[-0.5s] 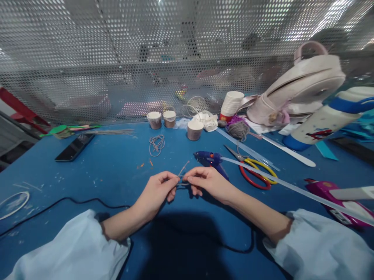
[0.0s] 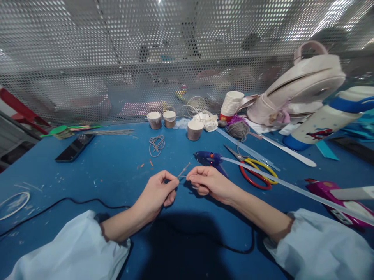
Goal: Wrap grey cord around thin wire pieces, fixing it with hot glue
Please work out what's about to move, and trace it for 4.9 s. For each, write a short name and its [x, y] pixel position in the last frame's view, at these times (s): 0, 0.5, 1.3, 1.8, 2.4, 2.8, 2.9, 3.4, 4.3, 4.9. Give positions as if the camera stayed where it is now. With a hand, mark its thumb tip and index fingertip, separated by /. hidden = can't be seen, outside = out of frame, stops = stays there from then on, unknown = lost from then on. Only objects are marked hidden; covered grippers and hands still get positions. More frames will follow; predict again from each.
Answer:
blue hot glue gun: [209, 159] [209, 159] [209, 159] [209, 159] [209, 159] [209, 159] [209, 159] [209, 159] [206, 182] [205, 179]
right hand: [188, 178]/[190, 181] [188, 180]/[189, 182] [187, 180]/[188, 183] [187, 180]/[189, 183] [187, 180]/[189, 183] [189, 180]/[190, 182] [188, 180]/[190, 182] [191, 190]/[194, 195] [203, 187]/[205, 188] [202, 186]/[205, 189]

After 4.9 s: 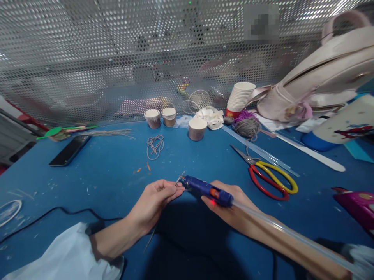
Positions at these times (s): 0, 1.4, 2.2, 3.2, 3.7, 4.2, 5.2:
thin wire wrapped in grey cord: [177, 182] [178, 184] [179, 184] [179, 184] [177, 184] [183, 193] [186, 194]
blue hot glue gun: [208, 191] [211, 201] [217, 196] [218, 193] [215, 167] stops
left hand: [179, 186]/[176, 190] [179, 188]/[178, 192] [179, 190]/[178, 194] [179, 189]/[177, 194] [179, 189]/[176, 192] [185, 200]/[182, 204] [186, 199]/[185, 203]
right hand: [204, 198]/[208, 201] [207, 206]/[210, 211] [210, 199]/[213, 204] [210, 196]/[214, 202] [211, 169]/[210, 165] [215, 214]/[211, 206] [190, 197]/[190, 200]

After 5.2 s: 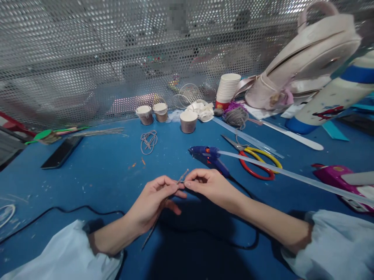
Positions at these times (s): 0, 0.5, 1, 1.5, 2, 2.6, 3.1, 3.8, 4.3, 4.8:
left hand: [180, 185]/[179, 189] [177, 182]/[178, 190] [180, 190]/[174, 195] [180, 187]/[180, 195] [179, 191]/[175, 195] [180, 186]/[178, 196] [180, 190]/[177, 197] [178, 189]/[182, 191] [178, 189]/[177, 197] [178, 191]/[182, 191]
right hand: [183, 183]/[184, 187] [186, 188]/[187, 190] [187, 191]/[188, 194] [187, 189]/[190, 191] [187, 190]/[189, 192] [187, 191]/[190, 192] [188, 188]/[191, 190] [189, 190]/[191, 190] [189, 192]/[191, 191] [187, 189]/[189, 189]

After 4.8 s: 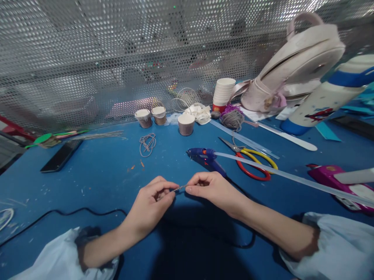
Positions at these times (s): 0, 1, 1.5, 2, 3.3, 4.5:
thin wire wrapped in grey cord: [178, 189] [178, 185] [177, 183] [176, 178] [171, 172] [171, 172]
blue hot glue gun: [202, 156] [202, 156] [202, 156] [202, 156] [202, 182] [203, 182]
left hand: [175, 191]/[179, 192] [178, 185]/[178, 190] [180, 185]/[174, 186] [176, 181]/[174, 189] [173, 173]/[173, 180] [173, 173]/[174, 181]
right hand: [185, 190]/[187, 190] [183, 190]/[184, 192] [184, 187]/[187, 194] [187, 187]/[190, 193] [200, 187]/[210, 195] [201, 187]/[209, 195]

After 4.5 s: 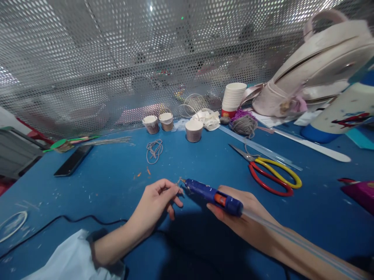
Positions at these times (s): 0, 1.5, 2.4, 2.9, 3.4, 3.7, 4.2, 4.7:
thin wire wrapped in grey cord: [178, 183] [179, 182] [179, 189] [185, 203] [187, 199] [187, 201] [187, 203] [188, 204]
blue hot glue gun: [214, 197] [217, 193] [212, 177] stops
left hand: [180, 184]/[181, 192] [181, 185]/[181, 193] [181, 191]/[184, 200] [188, 205]/[188, 213] [186, 201]/[185, 208] [188, 203]/[183, 212] [188, 204]/[187, 208] [190, 207]/[185, 216]
right hand: [212, 202]/[221, 212] [213, 199]/[225, 209] [223, 186]/[229, 182] [186, 207]/[185, 203] [193, 203]/[196, 207] [194, 209]/[198, 211] stops

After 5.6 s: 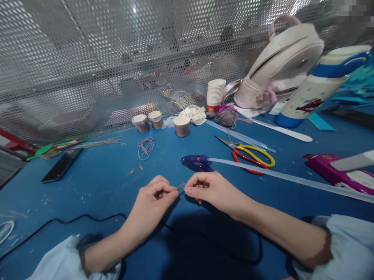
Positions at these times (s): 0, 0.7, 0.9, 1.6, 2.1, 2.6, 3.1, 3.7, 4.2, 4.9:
thin wire wrapped in grey cord: [179, 187] [179, 188] [178, 188] [177, 191] [179, 191] [178, 194] [177, 193] [179, 195] [181, 197] [182, 191]
left hand: [179, 190]/[178, 198] [177, 189]/[180, 197] [177, 190]/[178, 197] [177, 193]/[180, 192] [176, 193]/[178, 198] [175, 195]/[175, 202] [177, 196]/[182, 194] [176, 195]/[181, 200] [175, 208]/[182, 205] [178, 202]/[183, 192]
right hand: [183, 191]/[187, 193] [183, 190]/[186, 193] [182, 191]/[186, 193] [184, 192]/[185, 194] [183, 192]/[185, 193] [182, 194]/[184, 196] [183, 193]/[185, 196] [183, 194]/[185, 199] [183, 198]/[188, 202] [186, 192]/[185, 195]

